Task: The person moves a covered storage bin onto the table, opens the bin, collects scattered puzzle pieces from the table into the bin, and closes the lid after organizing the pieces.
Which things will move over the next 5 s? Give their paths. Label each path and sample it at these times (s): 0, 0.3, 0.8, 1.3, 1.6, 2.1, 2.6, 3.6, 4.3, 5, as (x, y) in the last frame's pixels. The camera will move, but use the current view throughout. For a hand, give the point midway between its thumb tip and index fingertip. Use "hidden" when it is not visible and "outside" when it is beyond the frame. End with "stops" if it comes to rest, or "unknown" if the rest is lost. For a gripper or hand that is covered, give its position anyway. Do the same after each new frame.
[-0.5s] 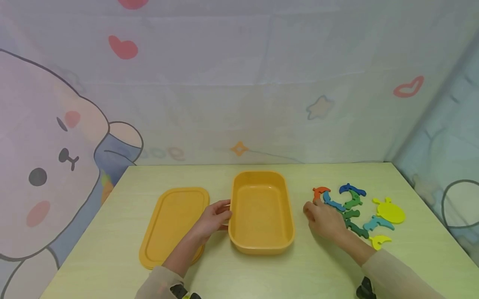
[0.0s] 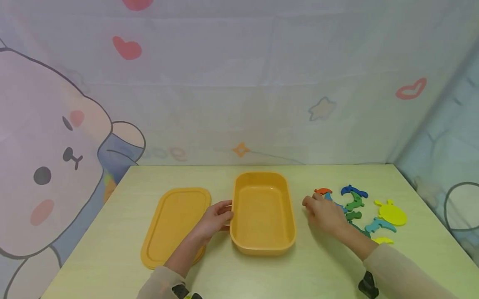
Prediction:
right hand: (300, 205) (299, 201) (292, 193) (284, 192) (278, 196) (270, 201) (262, 210) (251, 219) (247, 221) (246, 218)

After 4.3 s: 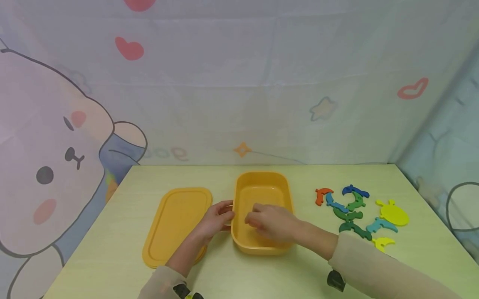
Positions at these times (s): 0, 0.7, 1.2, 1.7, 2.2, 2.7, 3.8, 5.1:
right hand: (248, 221) (247, 218) (259, 208) (275, 200) (294, 202) (312, 213) (335, 222) (335, 226)

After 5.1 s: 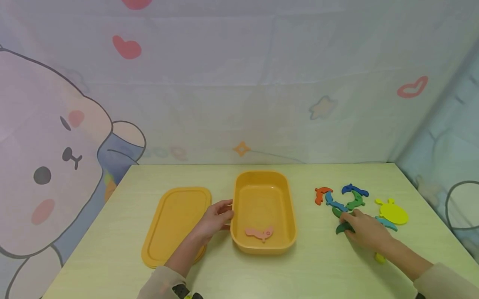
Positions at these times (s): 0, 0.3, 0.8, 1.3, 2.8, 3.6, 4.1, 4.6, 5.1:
dark green dolphin puzzle piece: (347, 227) (344, 227) (341, 225) (332, 214) (305, 197) (284, 202) (273, 205) (267, 209) (265, 211)
right hand: (334, 225) (333, 224) (331, 221) (323, 211) (299, 196) (279, 200) (270, 203) (264, 206) (261, 208)

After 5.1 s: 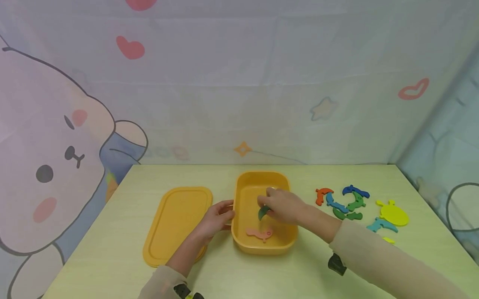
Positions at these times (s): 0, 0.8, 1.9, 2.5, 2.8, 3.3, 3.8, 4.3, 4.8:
right hand: (262, 208) (262, 207) (270, 198) (287, 188) (295, 192) (307, 199) (319, 204) (329, 210) (332, 213)

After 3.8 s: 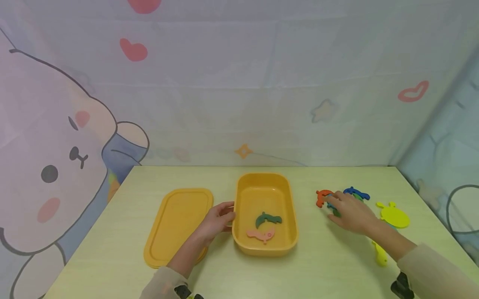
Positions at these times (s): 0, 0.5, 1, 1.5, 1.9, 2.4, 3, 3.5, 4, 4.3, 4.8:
olive green dolphin puzzle piece: (338, 213) (338, 213) (341, 217) (340, 217) (340, 218) (340, 217) (340, 217) (336, 209) (327, 199) (319, 196) (308, 193)
right hand: (319, 206) (329, 211) (332, 214) (331, 215) (330, 216) (330, 216) (330, 216) (326, 207) (317, 198) (311, 196) (299, 190)

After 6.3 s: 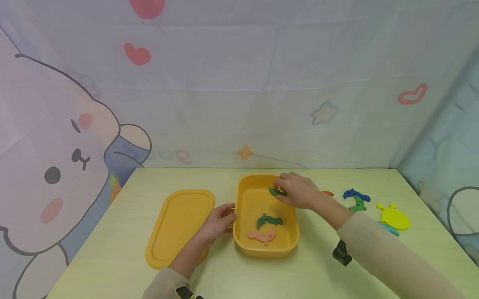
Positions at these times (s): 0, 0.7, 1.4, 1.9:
olive green dolphin puzzle piece: (278, 193) (274, 193) (269, 195) (268, 197)
right hand: (273, 192) (269, 192) (263, 194) (262, 197)

